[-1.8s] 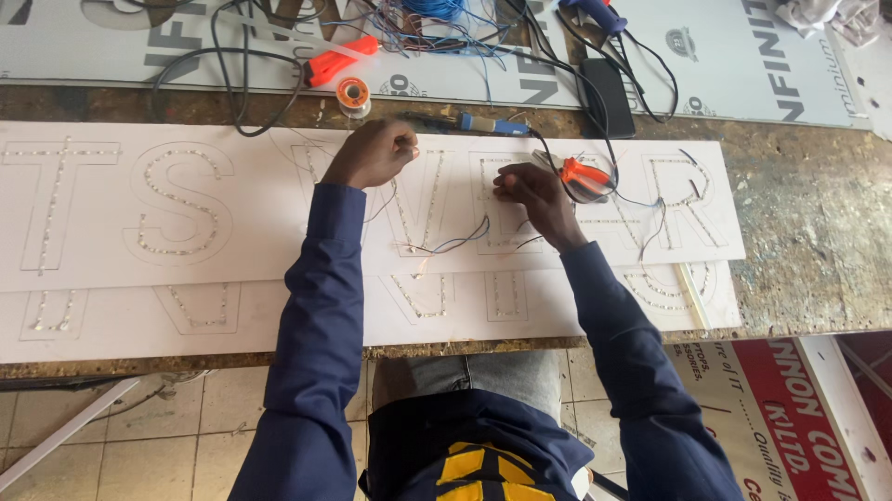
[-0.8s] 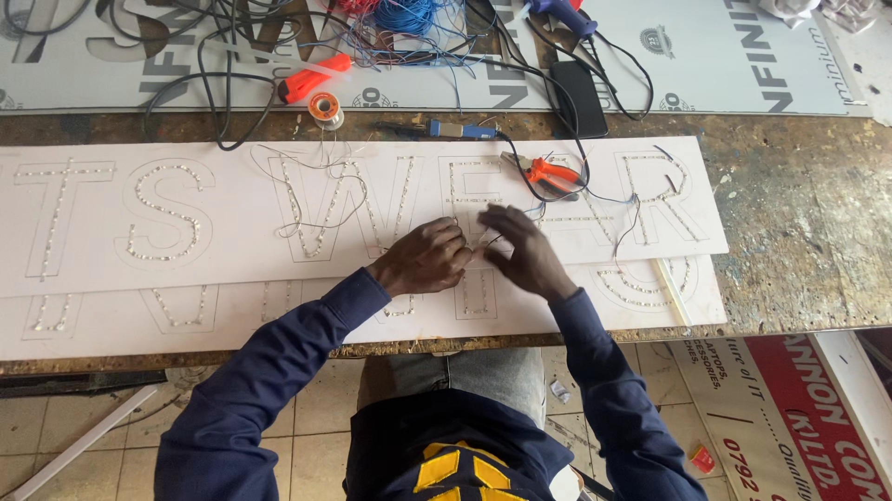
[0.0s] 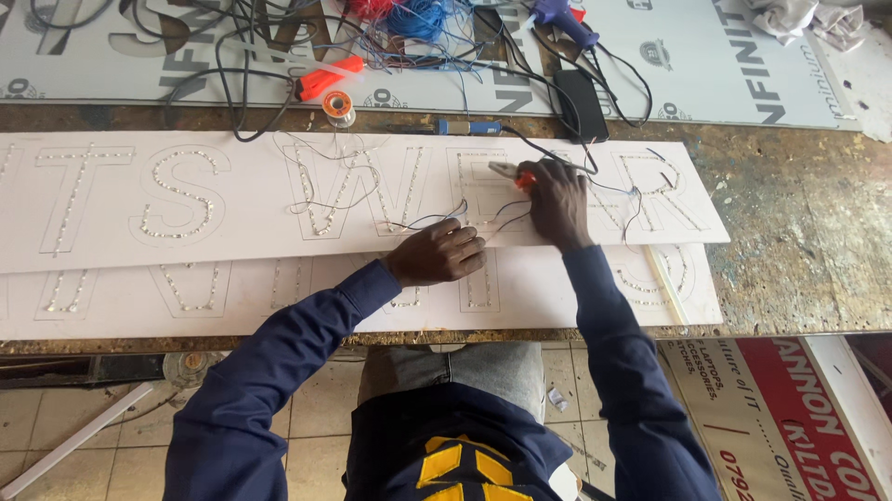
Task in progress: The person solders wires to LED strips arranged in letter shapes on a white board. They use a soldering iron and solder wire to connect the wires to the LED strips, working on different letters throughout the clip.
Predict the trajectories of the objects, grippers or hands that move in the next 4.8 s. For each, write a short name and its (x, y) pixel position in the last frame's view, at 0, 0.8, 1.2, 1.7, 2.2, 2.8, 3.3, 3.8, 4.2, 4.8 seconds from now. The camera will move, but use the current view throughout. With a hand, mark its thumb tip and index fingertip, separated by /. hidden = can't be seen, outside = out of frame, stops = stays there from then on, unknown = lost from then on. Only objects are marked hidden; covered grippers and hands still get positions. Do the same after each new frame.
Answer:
orange-handled pliers: (520, 175) (492, 224) (514, 230) (579, 226) (589, 231) (553, 200) (550, 209) (553, 202) (553, 143) (549, 141)
white board with LED letters: (383, 196) (386, 197) (398, 204) (409, 208) (413, 219) (427, 232) (443, 233) (418, 232) stops
short dark red wire: hidden hidden hidden hidden hidden hidden (416, 133) (406, 119) (393, 128) (426, 173)
left hand: (482, 257)/(470, 257) (491, 260)/(483, 261) (498, 273)/(512, 268) (453, 262)/(469, 235) (465, 268)/(460, 264) (513, 283)/(508, 277) (444, 156)/(426, 152) (400, 134)/(406, 128) (380, 137)/(393, 130) (414, 175)/(427, 174)
right hand: (529, 188)/(518, 170) (502, 255)/(492, 216) (540, 248)/(520, 229) (597, 244)/(586, 224) (591, 261)/(596, 219) (548, 221)/(559, 188) (546, 228)/(557, 196) (548, 222)/(559, 193) (541, 159)/(555, 133) (512, 169)/(514, 147)

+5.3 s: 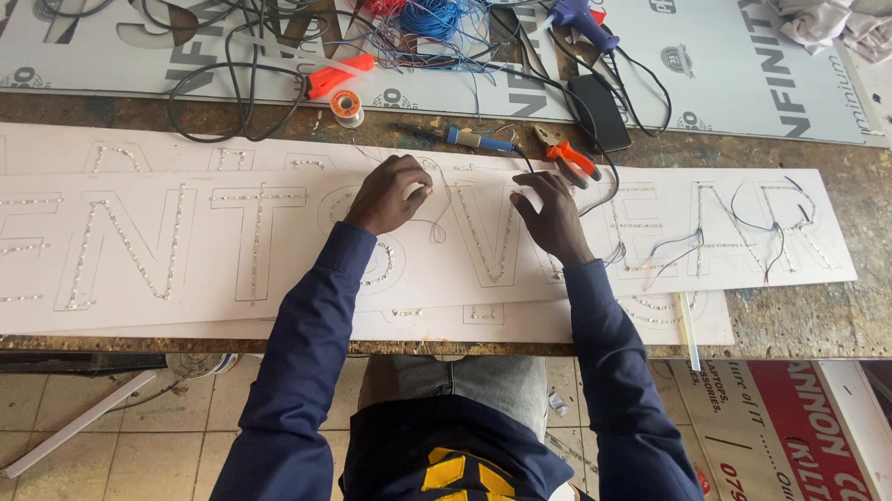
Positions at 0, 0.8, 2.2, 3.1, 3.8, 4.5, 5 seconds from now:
short blue wire: hidden hidden hidden (413, 58) (428, 58) (474, 198) (468, 193)
short dark red wire: (435, 188) (445, 191) hidden hidden hidden (465, 215) (462, 216)
left hand: (426, 190)/(430, 188) (444, 199)/(441, 198) (472, 111)/(485, 101) (354, 64)/(352, 49) (376, 68)/(378, 53) (470, 192)/(474, 193) (464, 177)/(470, 177)
right hand: (512, 195)/(513, 177) (487, 120)/(478, 110) (486, 118)/(480, 105) (425, 62)/(425, 59) (470, 36)/(472, 40) (486, 201)/(487, 195) (471, 197)/(477, 204)

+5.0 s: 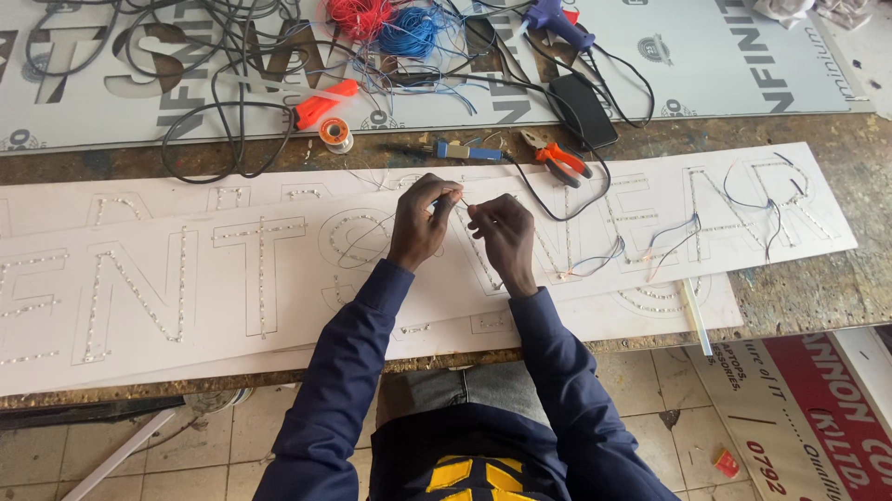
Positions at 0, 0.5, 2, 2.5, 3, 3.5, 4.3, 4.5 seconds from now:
orange-handled pliers: (555, 156) (555, 156) (510, 165) (502, 175) (502, 180) (500, 185) (498, 184) (497, 175)
short blue wire: (464, 203) (469, 197) (488, 144) (486, 168) (490, 176) (487, 180) (482, 163) (474, 156)
short dark red wire: (461, 227) (469, 247) (457, 249) (452, 253) (454, 253) (451, 255) (456, 252) (458, 245)
left hand: (459, 188)/(465, 188) (452, 200)/(456, 199) (484, 154)/(487, 146) (492, 170)/(500, 167) (493, 183)/(497, 183) (488, 186)/(494, 187) (496, 172)/(486, 174) (475, 154)/(480, 150)
right hand: (468, 206)/(475, 213) (502, 244)/(481, 212) (485, 159)/(479, 149) (490, 163)/(499, 133) (492, 163)/(503, 137) (489, 166)/(498, 145) (489, 171)/(492, 168) (467, 176)/(476, 174)

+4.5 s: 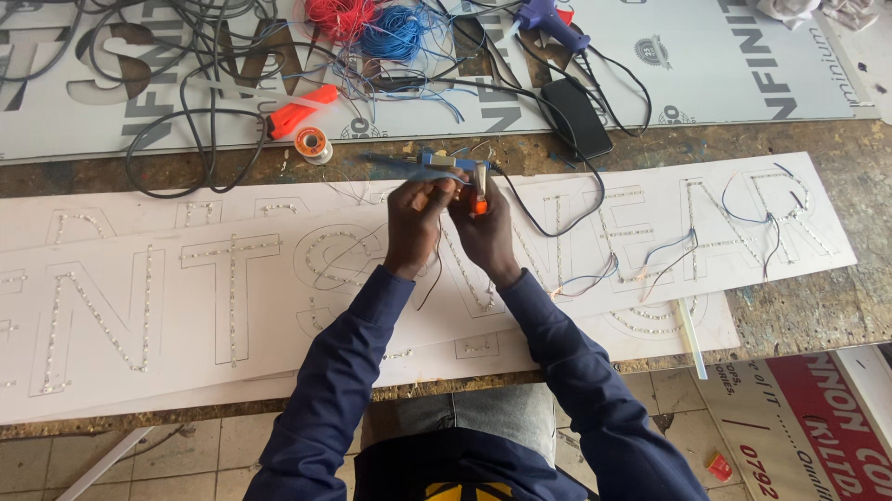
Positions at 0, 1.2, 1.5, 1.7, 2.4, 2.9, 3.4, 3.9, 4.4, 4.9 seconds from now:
orange-handled pliers: (479, 198) (549, 172) (564, 164) (517, 172) (508, 177) (522, 174) (495, 181) (468, 192) (462, 207) (524, 185)
short blue wire: (454, 178) (384, 118) (444, 119) (495, 125) (518, 149) (493, 156) (504, 144) (430, 134) (391, 115) (353, 122)
short dark red wire: (438, 274) (433, 263) (439, 263) (442, 261) (442, 268) (443, 261) (441, 265) (439, 258) (434, 255) (430, 252)
left hand: (454, 178)/(460, 172) (393, 149)/(408, 158) (422, 153)/(434, 157) (441, 158)/(443, 161) (465, 178)/(466, 177) (438, 172)/(435, 154) (480, 181)/(490, 166) (437, 156)/(453, 159) (418, 157)/(435, 162) (373, 145)/(387, 146)
right hand: (448, 198)/(457, 196) (571, 155)/(553, 140) (547, 166)/(564, 135) (490, 184)/(502, 137) (489, 163)/(497, 145) (488, 165)/(487, 163) (462, 190)/(464, 187) (442, 211)/(446, 202) (439, 209)/(447, 211) (490, 171)/(504, 171)

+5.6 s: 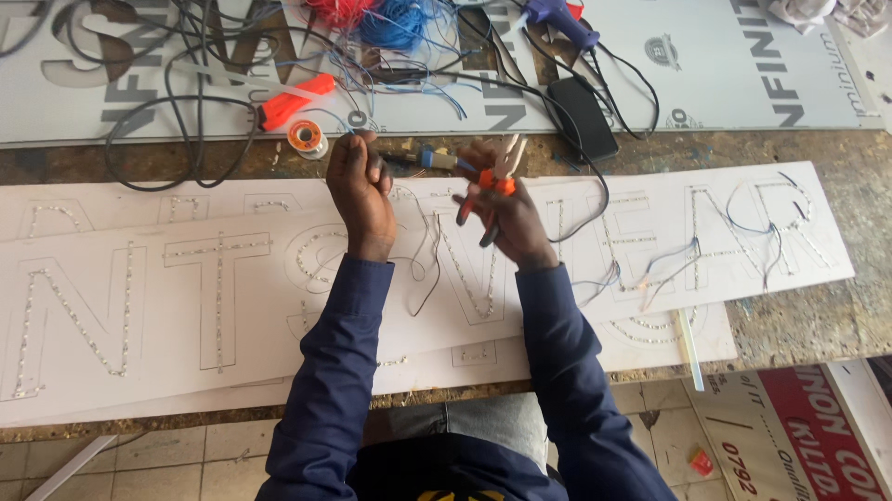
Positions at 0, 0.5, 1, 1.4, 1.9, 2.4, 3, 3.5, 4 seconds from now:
orange-handled pliers: (498, 181) (543, 177) (554, 180) (563, 183) (539, 180) (500, 186) (482, 186) (497, 194) (497, 205)
short blue wire: (332, 117) (407, 149) (499, 267) (508, 287) stops
short dark red wire: (436, 267) (436, 267) (436, 267) (436, 270) (438, 230) (443, 180) (472, 156) (499, 191) (503, 206)
left hand: (353, 137)/(369, 135) (417, 151)/(432, 156) (484, 226)/(483, 233) (439, 218)/(428, 220) (431, 216)/(429, 220) (441, 179)/(442, 179) (449, 168)/(451, 160) (484, 190)/(490, 188) (491, 202)/(497, 204)
right hand: (466, 187)/(474, 144) (511, 170)/(529, 136) (530, 172)/(543, 148) (544, 168)/(557, 148) (508, 173)/(520, 148) (471, 188)/(484, 157) (453, 193)/(453, 178) (486, 176)/(495, 147) (486, 181)/(494, 161)

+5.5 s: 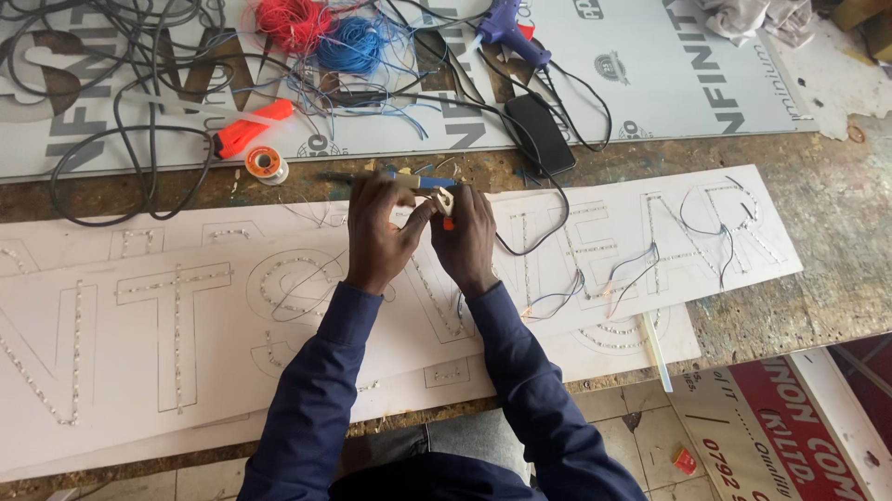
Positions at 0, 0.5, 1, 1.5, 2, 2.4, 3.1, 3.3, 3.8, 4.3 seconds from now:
orange-handled pliers: (445, 209) (450, 209) (443, 210) (422, 218) (420, 220) (464, 216) (467, 208) (486, 211) (477, 211) (435, 223)
short dark red wire: (429, 200) (423, 191) (439, 206) (365, 139) (381, 143) (329, 156) (412, 182) (441, 202) (436, 198) (409, 177)
left hand: (435, 199)/(410, 207) (429, 193)/(436, 182) (439, 206)/(448, 195) (394, 183)/(399, 182) (388, 175)/(393, 175) (345, 170)/(350, 167) (406, 182)/(415, 191) (434, 198)/(441, 209) (433, 201)/(435, 190) (391, 187)/(402, 178)
right hand: (435, 204)/(446, 197) (404, 213)/(417, 213) (409, 222)/(414, 222) (395, 240)/(399, 233) (387, 227)/(390, 218) (451, 198)/(458, 192) (448, 189)/(436, 180) (461, 185)/(453, 171) (431, 192)/(433, 206) (405, 213)/(411, 197)

